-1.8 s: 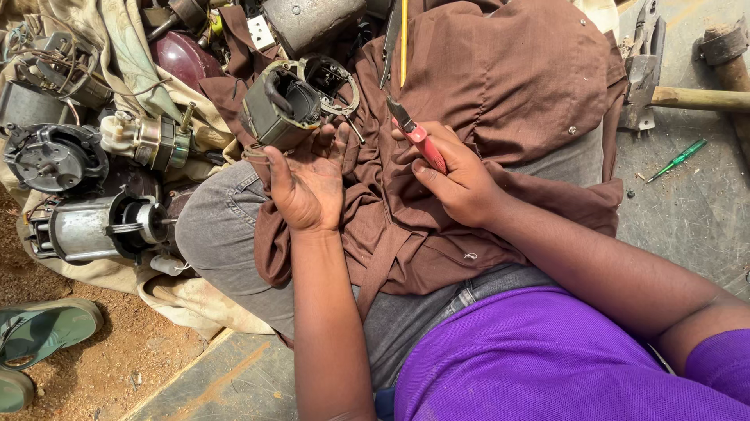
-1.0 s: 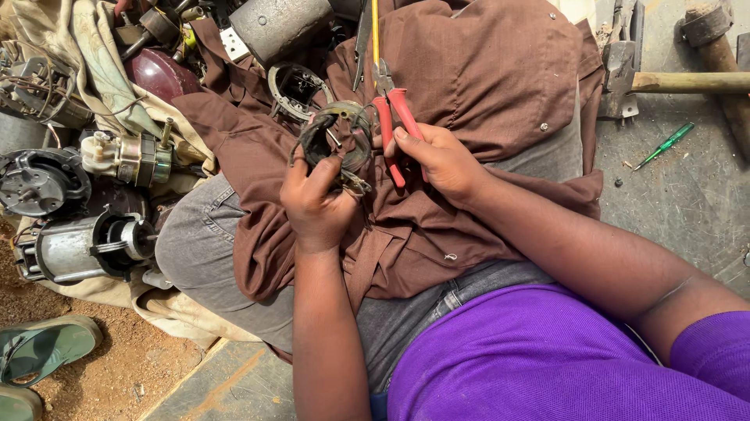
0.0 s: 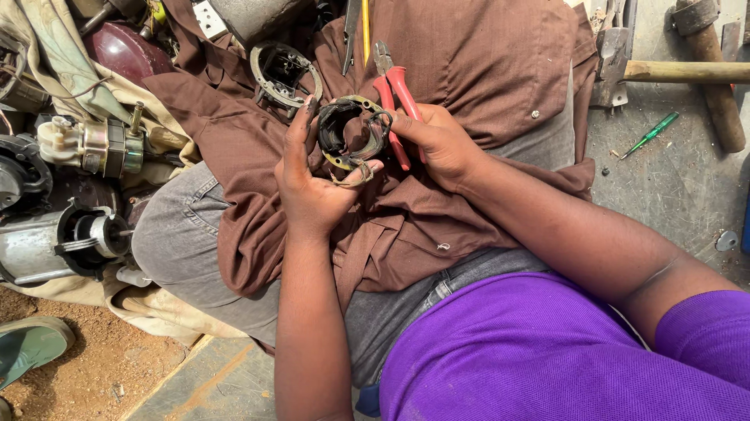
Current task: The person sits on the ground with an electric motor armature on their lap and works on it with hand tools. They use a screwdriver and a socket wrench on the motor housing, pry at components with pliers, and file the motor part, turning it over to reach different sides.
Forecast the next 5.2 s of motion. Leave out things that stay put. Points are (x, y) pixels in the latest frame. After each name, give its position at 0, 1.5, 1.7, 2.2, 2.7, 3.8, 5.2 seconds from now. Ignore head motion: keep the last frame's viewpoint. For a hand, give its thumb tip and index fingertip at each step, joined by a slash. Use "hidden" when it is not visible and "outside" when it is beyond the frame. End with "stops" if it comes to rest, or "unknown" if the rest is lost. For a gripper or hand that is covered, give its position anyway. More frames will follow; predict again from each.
grey motor stator with dark windings: (353, 134) (285, 133) (288, 133) (296, 138) (280, 136) (238, 153) (260, 161)
red-handled cutting pliers: (393, 94) (363, 137) (358, 158) (363, 168) (391, 131) stops
flat metal file: (352, 27) (352, 27) (352, 27) (352, 27) (348, 41) (499, 108) (308, 175)
left hand: (384, 168)/(309, 103) (237, 131)/(284, 110) (236, 132)/(276, 106) (252, 125)/(296, 109) (236, 135)/(268, 115) (197, 196)/(178, 132) (200, 174)/(249, 130)
right hand: (391, 112)/(386, 133) (367, 175)/(371, 161) (369, 177)/(357, 157) (385, 194)/(389, 192) (346, 21)/(352, 16) (561, 128)/(568, 78) (373, 209)/(327, 158)

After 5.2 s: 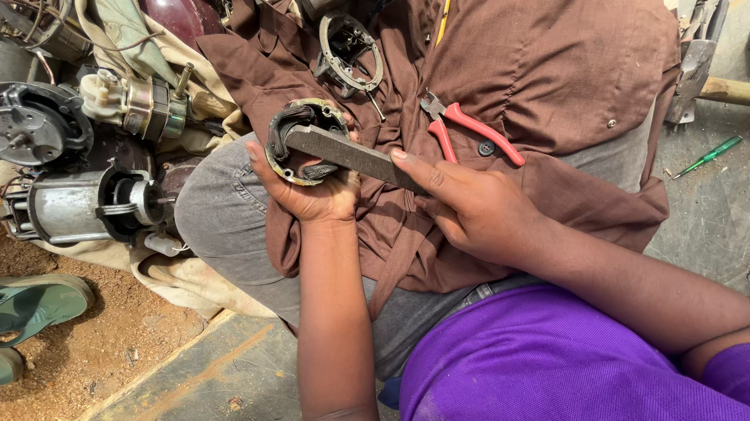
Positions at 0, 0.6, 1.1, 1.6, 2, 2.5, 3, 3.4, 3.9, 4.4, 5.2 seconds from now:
grey motor stator with dark windings: (307, 140) (309, 136) (304, 126) (332, 125) (322, 130) (324, 123) (322, 124) (350, 124) (358, 128) (324, 129) (328, 142)
flat metal file: (369, 163) (375, 117) (352, 144) (325, 127) (348, 121) (355, 130) (356, 114) (354, 102) (347, 89) (375, 96) (353, 103)
left hand: (246, 148)/(299, 106) (247, 136)/(294, 96) (244, 127)/(299, 94) (273, 122)/(303, 84) (265, 112)/(298, 80) (275, 117)/(302, 90) (284, 115)/(303, 92) (316, 109)/(324, 91) (317, 106)/(331, 93) (266, 122)/(303, 91) (281, 138)/(297, 99)
right hand: (423, 204)/(389, 147) (420, 166)/(414, 114) (424, 174)/(389, 146) (410, 166)/(372, 143) (403, 170)/(379, 132) (400, 172)/(377, 139) (393, 165)/(377, 126) (395, 159)/(382, 122) (395, 154)/(382, 115) (419, 165)/(411, 128) (394, 170)/(382, 101)

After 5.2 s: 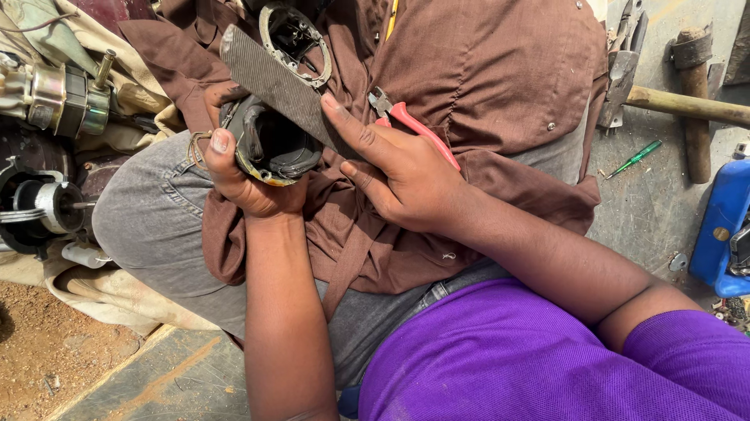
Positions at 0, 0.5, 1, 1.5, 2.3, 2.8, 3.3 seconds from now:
grey motor stator with dark windings: (273, 140) (275, 130) (294, 129) (318, 188) (344, 174) (390, 117) hidden
flat metal file: (295, 99) (310, 99) (350, 127) (430, 53) (361, 25) stops
left hand: (219, 136)/(238, 95) (226, 130)/(248, 91) (259, 120)/(267, 88) (250, 185)/(321, 141) (311, 187)/(349, 141) (321, 155)/(343, 93) (159, 139)/(204, 60)
right hand: (344, 170)/(327, 98) (355, 171)/(334, 110) (401, 197)/(372, 140) (417, 110)/(457, 14) (413, 116)/(405, 70) (396, 156)/(405, 76) (311, 44)/outside

